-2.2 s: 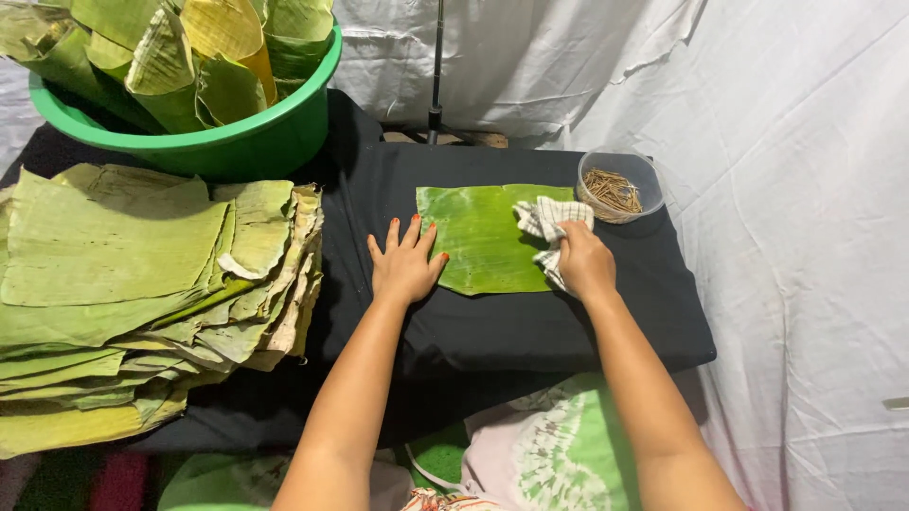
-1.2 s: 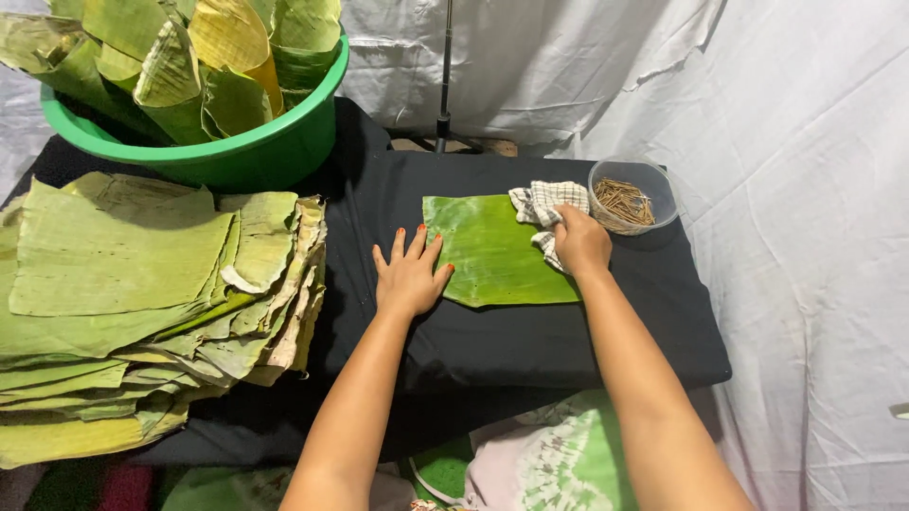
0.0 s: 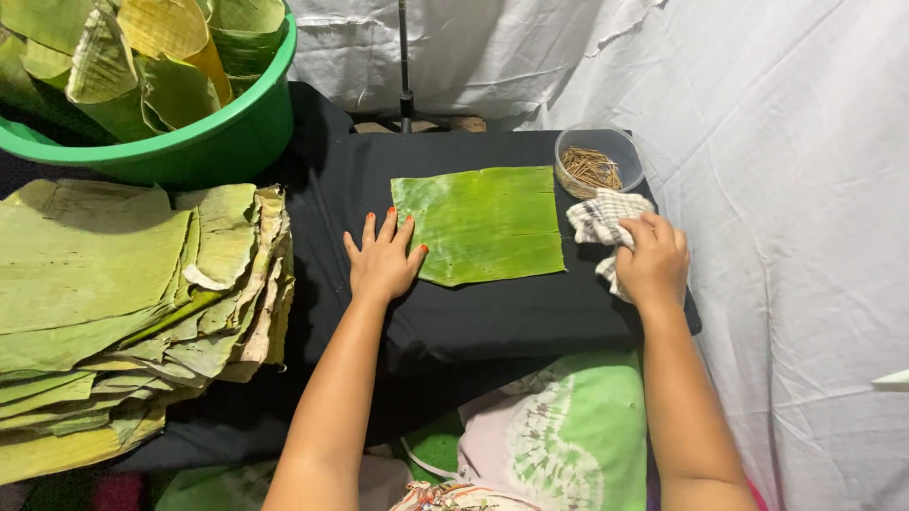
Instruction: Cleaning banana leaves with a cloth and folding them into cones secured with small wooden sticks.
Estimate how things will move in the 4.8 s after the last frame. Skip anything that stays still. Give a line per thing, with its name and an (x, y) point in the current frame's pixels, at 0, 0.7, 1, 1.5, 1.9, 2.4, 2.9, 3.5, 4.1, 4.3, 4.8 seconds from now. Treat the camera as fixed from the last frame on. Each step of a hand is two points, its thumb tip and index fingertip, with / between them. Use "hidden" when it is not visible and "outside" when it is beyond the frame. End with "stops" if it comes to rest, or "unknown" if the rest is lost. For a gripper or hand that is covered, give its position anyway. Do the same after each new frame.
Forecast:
green banana leaf piece: (480, 224) (482, 228) (483, 224) (483, 218) (505, 231) (500, 245) (488, 247) (483, 244) (487, 243) (490, 242) (495, 249)
white checkered cloth: (611, 230) (640, 256) stops
left hand: (420, 247)/(408, 222) (456, 298)/(454, 271) (449, 280)/(455, 269) (424, 266)/(428, 254) (409, 236)/(424, 225) (410, 202)/(417, 189) (414, 204)/(418, 197) (409, 239)/(389, 221) (406, 229)/(412, 202) (413, 233)/(429, 200) (409, 240)/(442, 215)
right hand: (626, 248)/(620, 226) (573, 275)/(573, 259) (561, 281)/(561, 261) (578, 254)/(569, 249) (606, 226)/(604, 224) (580, 187)/(584, 180) (553, 216)/(559, 187) (549, 225)/(544, 208) (549, 223)/(546, 211) stops

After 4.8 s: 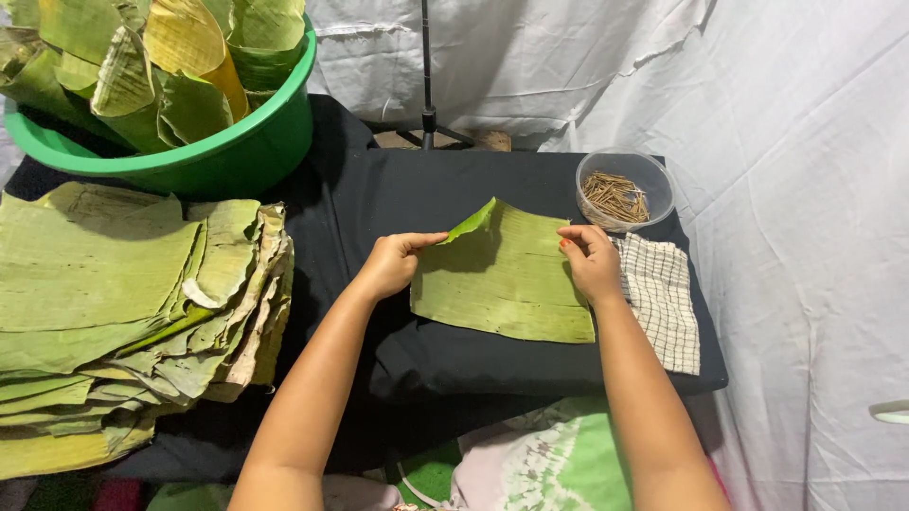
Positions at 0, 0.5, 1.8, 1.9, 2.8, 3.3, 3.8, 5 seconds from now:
green banana leaf piece: (501, 275) (494, 271) (496, 267) (490, 269) (502, 258) (503, 257) (511, 256) (504, 230)
left hand: (412, 262)/(448, 238) (399, 263)/(420, 263) (432, 253)/(464, 214) (428, 254)/(468, 218) (415, 284)/(459, 260) (409, 298)/(462, 274) (456, 297)/(456, 293) (455, 229)/(447, 228)
right hand: (561, 243)/(558, 233) (553, 251)/(546, 246) (568, 226)/(548, 223) (565, 216)/(539, 214) (534, 230)/(521, 221) (538, 226)/(527, 218) (537, 234)/(524, 221) (522, 244)/(524, 236)

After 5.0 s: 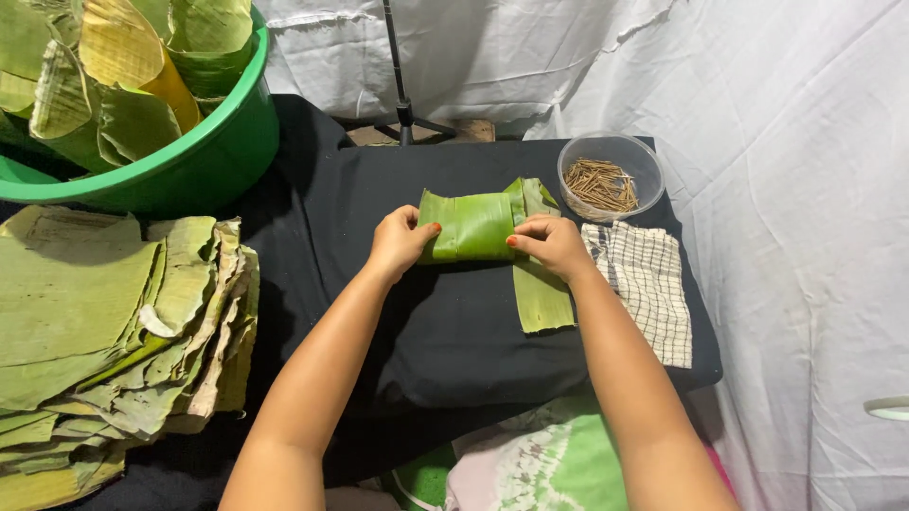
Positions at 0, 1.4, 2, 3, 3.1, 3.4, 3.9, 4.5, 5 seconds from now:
green banana leaf piece: (490, 230) (500, 231) (502, 244) (499, 261) (498, 261) (500, 253) (500, 251) (452, 209) (480, 233)
left hand: (438, 232)/(430, 230) (460, 270)/(465, 214) (463, 277)/(482, 247) (460, 323)/(469, 309) (458, 320)/(467, 305) (459, 296)/(475, 284) (467, 303)/(481, 278) (430, 259)/(433, 247) (450, 294)/(454, 266)
right hand: (509, 244)/(511, 235) (511, 246)/(517, 244) (527, 259)/(517, 264) (532, 267)/(527, 279) (532, 268)/(528, 279) (536, 264)/(528, 274) (535, 266)/(524, 275) (534, 252)/(516, 217) (509, 244)/(521, 236)

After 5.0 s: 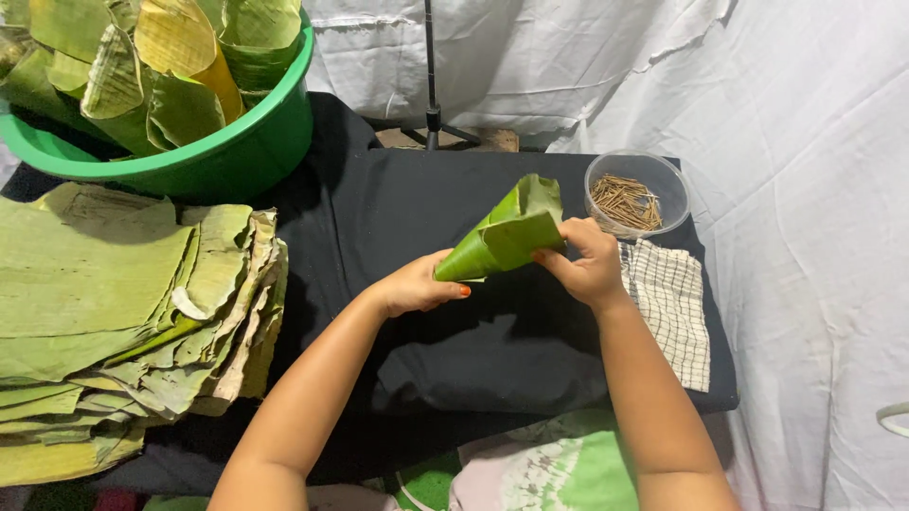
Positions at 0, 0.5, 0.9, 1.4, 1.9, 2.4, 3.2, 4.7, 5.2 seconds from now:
green banana leaf piece: (501, 238) (510, 247) (506, 249) (503, 254) (505, 281) (504, 226) (531, 236) (519, 210) (474, 232)
left hand: (468, 296)/(472, 270) (500, 319)/(496, 281) (490, 321)/(486, 284) (485, 317)/(486, 280) (483, 331)/(488, 287) (479, 295)/(477, 287) (492, 270)/(504, 285) (475, 220)/(453, 186) (467, 282)/(446, 249)
right hand: (530, 250)/(542, 244) (543, 224)/(550, 201) (559, 259)/(516, 216) (556, 248)/(523, 241) (540, 247)/(512, 246) (559, 220)/(599, 177) (532, 256)/(533, 207) (489, 273)/(502, 232) (487, 300)/(482, 259)

